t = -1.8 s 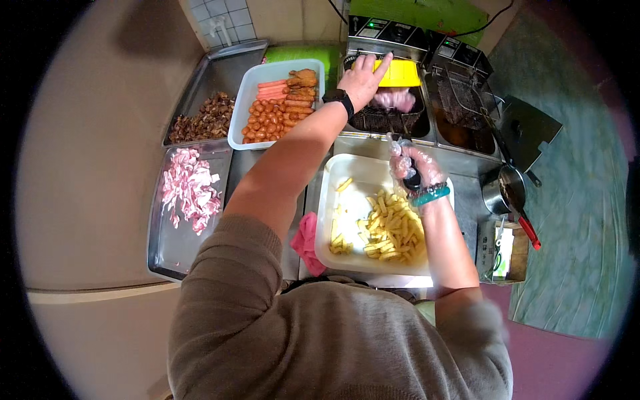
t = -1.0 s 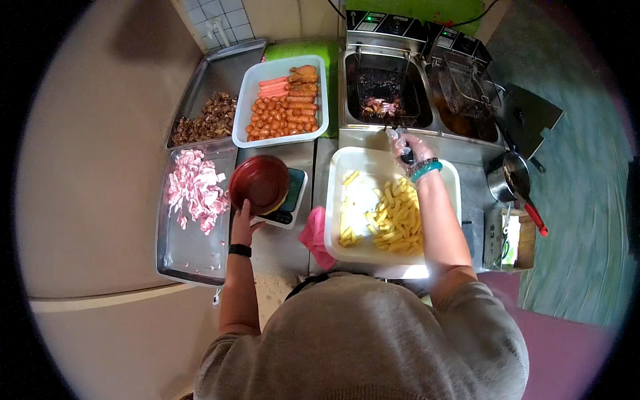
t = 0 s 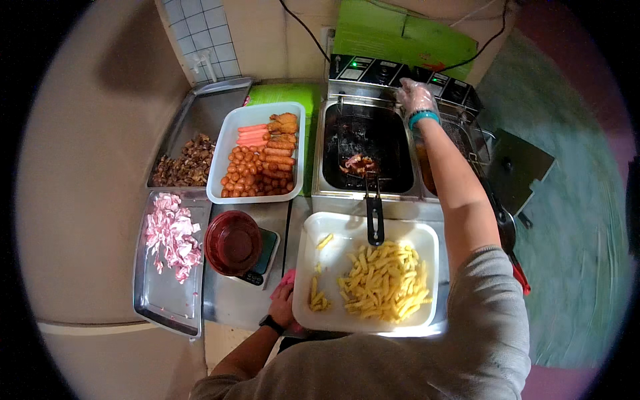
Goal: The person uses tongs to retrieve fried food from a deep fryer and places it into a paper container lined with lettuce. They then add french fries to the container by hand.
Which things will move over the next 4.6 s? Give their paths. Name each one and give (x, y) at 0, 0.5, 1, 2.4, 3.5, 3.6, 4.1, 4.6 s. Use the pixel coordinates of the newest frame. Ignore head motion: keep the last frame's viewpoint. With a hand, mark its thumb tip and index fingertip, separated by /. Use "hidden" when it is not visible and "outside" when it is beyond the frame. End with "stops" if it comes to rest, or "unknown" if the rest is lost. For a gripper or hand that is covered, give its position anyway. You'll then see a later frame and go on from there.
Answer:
metal tongs with red handle: (518, 272) hidden hidden (397, 179) (381, 158) (374, 166) (372, 163) (382, 165)
portion of sliced meat: (358, 165) (358, 165) (358, 165) (352, 166) (349, 159) (355, 154) (362, 148) (364, 147)
right hand: (400, 90)/(404, 82) (379, 74)/(380, 62) (438, 76)/(446, 73) (439, 185)/(445, 172) (414, 165)/(423, 159) (403, 171)/(412, 162) (395, 171)/(403, 160) (405, 174)/(413, 163)

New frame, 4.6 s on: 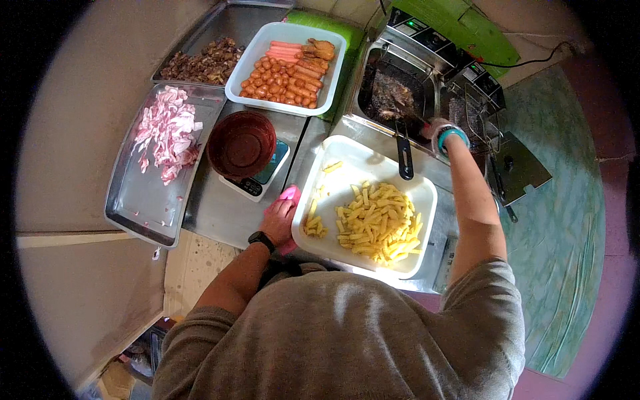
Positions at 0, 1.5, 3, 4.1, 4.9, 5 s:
metal tongs with red handle: (412, 116) (427, 121) (408, 109) (422, 116) (423, 111) (424, 109)
right hand: (425, 133)/(433, 128) (455, 134)/(457, 130) (419, 126)/(428, 119) (450, 132)/(452, 130) (442, 127)/(448, 121) (441, 126)/(448, 119)

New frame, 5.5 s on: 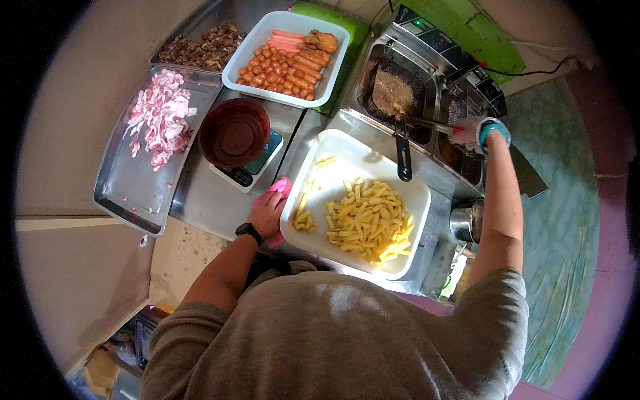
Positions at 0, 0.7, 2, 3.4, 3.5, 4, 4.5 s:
metal tongs with red handle: (428, 124) (428, 113) (411, 110) (412, 112) (413, 109) (409, 111) (422, 110)
right hand: (456, 138)/(460, 134) (450, 132)/(453, 129) (420, 126)/(425, 116) (432, 130)/(435, 112) (426, 125)/(431, 110) (421, 127)/(428, 118) (440, 128)/(445, 120)

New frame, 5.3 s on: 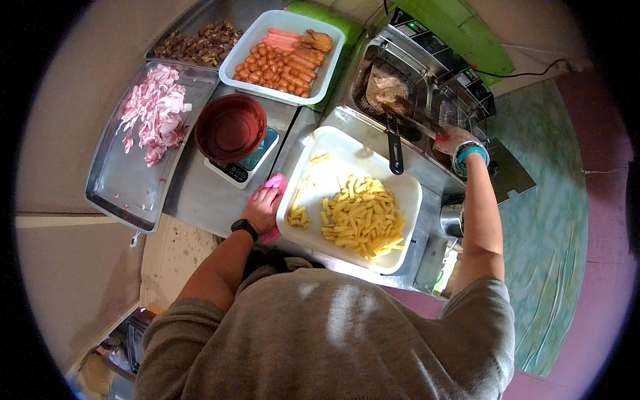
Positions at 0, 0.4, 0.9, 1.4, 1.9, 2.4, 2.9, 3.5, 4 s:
metal tongs with red handle: (417, 119) (412, 122) (400, 109) (397, 108) (408, 114) (409, 117) (424, 114) (421, 122) (422, 123)
left hand: (279, 206)/(281, 198) (279, 206)/(282, 197) (278, 206)/(283, 197) (278, 205)/(282, 196) (277, 206)/(281, 197) (279, 205)/(281, 196) (278, 205)/(280, 194) (281, 201)/(280, 188) (278, 197)/(276, 185)
right hand: (437, 140)/(445, 128) (430, 134)/(437, 128) (412, 127)/(419, 121) (417, 127)/(421, 119) (412, 127)/(418, 126) (420, 150)/(426, 144) (427, 149)/(436, 140) (414, 154)/(419, 153) (412, 154)/(415, 156)

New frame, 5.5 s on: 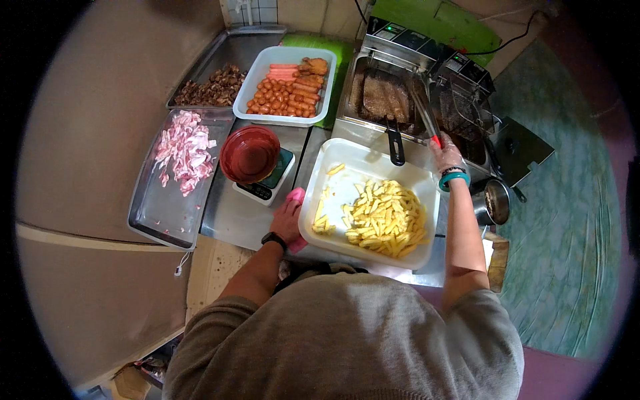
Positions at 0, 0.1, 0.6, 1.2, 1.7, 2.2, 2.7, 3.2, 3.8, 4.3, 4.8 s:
metal tongs with red handle: (424, 110) (419, 112) (402, 111) (409, 104) (416, 102) (403, 109) (414, 107) (401, 108) (401, 99) (415, 107) (421, 117)
right hand: (430, 141)/(439, 132) (427, 146)/(437, 137) (426, 134)/(435, 135) (438, 120)/(438, 113) (439, 115)/(442, 105) (424, 121)/(428, 116) (439, 117)/(443, 106) (423, 120)/(425, 116) (425, 115)/(427, 105) (439, 136)/(445, 125) (443, 147)/(449, 137)

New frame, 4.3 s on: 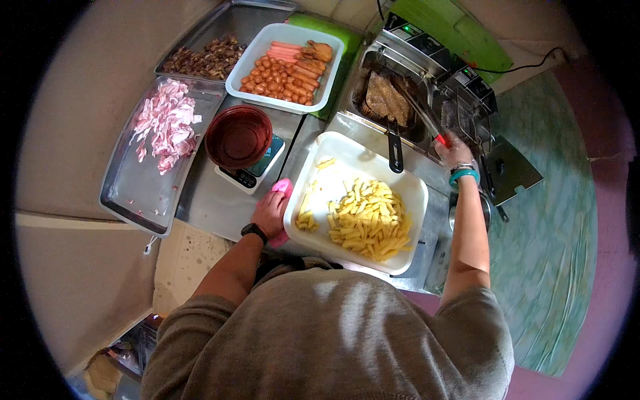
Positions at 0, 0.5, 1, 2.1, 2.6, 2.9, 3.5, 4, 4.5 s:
wire fryer basket with black handle: (386, 97) (386, 97) (386, 97) (386, 97) (391, 95) (415, 80) (398, 95) (391, 98) (391, 99)
metal tongs with red handle: (420, 113) (425, 125) (421, 136) (484, 146) stops
portion of sliced meat: (386, 98) (386, 98) (386, 98) (386, 98) (391, 96) (411, 80) (394, 99) stops
right hand: (436, 145)/(443, 136) (439, 158)/(446, 149) (439, 160)/(444, 151) (450, 130)/(450, 138) (395, 136)/(387, 139) (397, 149)/(388, 150) (400, 142)/(396, 150) (392, 131)/(376, 135) (414, 185)/(403, 175)

